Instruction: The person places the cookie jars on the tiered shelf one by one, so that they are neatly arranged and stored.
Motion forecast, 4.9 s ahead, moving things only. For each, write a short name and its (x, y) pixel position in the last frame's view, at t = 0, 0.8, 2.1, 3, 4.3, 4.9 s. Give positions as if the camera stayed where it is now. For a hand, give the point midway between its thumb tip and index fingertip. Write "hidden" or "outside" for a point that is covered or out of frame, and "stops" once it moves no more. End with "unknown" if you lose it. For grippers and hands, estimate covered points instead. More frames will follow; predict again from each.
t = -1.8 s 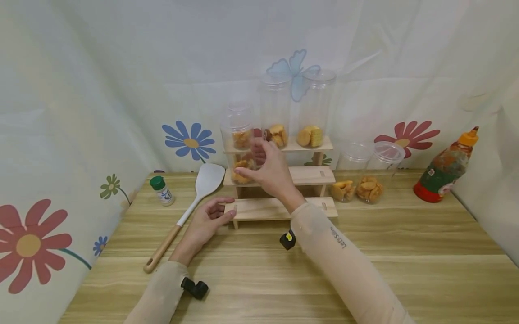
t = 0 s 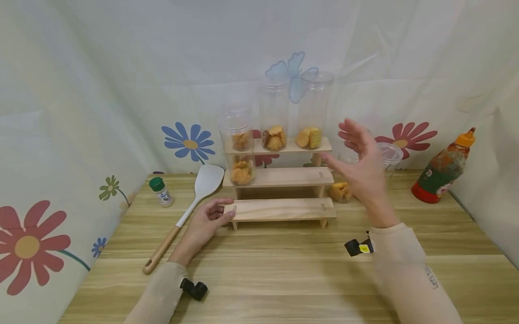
clear plastic cookie jar: (377, 174) (377, 174) (377, 174) (383, 170) (386, 146) (319, 141)
right hand: (326, 138) (388, 149) (368, 171) (373, 169) (374, 145) (310, 141)

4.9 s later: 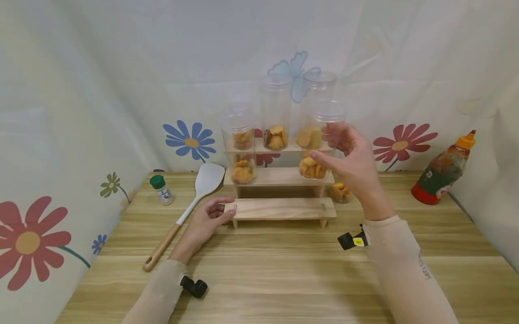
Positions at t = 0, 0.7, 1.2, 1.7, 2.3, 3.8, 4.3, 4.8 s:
clear plastic cookie jar: (320, 141) (279, 151) stops
right hand: (311, 141) (274, 149) (272, 150) (273, 154) (287, 152) (351, 159) (342, 172) (339, 171)

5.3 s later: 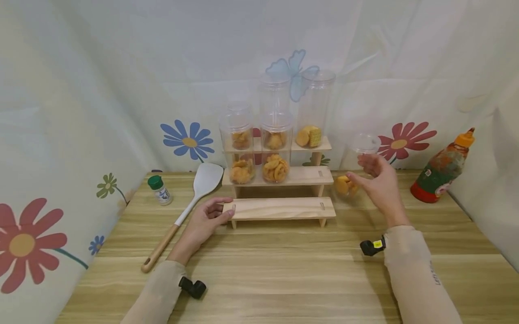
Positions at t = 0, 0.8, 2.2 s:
clear plastic cookie jar: (356, 166) (359, 144) (313, 149)
right hand: (346, 163) (348, 145) (309, 151)

